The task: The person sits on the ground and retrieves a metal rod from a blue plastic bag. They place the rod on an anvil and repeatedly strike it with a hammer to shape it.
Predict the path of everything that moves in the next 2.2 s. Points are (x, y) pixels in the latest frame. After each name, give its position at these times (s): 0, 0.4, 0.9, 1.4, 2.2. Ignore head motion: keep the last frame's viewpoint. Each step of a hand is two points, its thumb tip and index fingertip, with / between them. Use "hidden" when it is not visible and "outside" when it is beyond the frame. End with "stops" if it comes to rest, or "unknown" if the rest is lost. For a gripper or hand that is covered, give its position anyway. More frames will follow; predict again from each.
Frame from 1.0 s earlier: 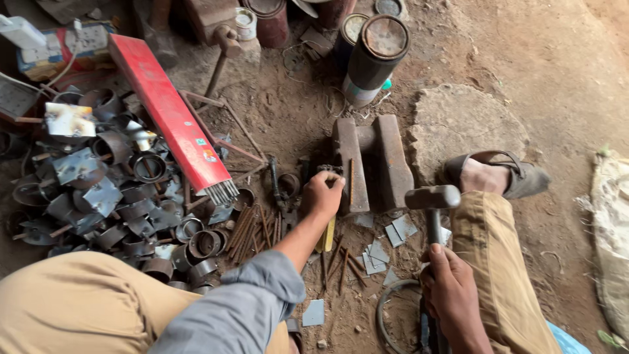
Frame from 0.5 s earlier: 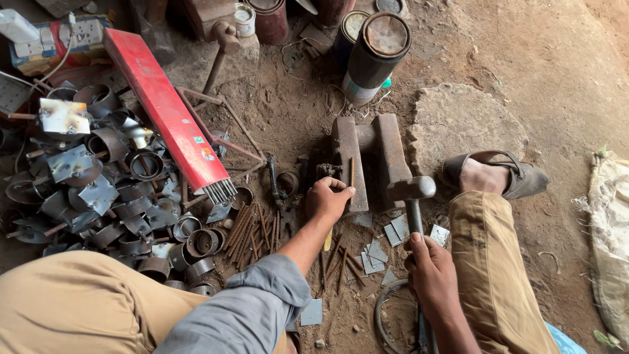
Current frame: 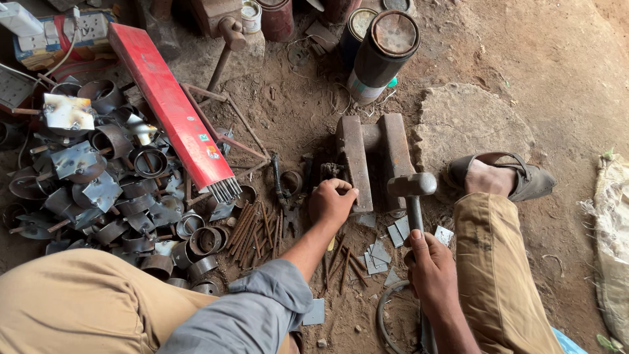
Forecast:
metal hammer: (414, 206) (414, 206) (381, 180) (398, 170) (464, 254)
short rusty metal rod: (352, 178) (355, 176) (356, 176) (357, 175) (340, 168)
left hand: (357, 190)/(351, 191) (358, 193)/(352, 192) (361, 191)/(356, 196) (363, 190)/(355, 193) (330, 169)/(327, 172)
right hand: (415, 233)/(406, 252) (415, 234)/(405, 252) (385, 201)/(383, 214) (399, 191)/(395, 210) (453, 281)/(443, 292)

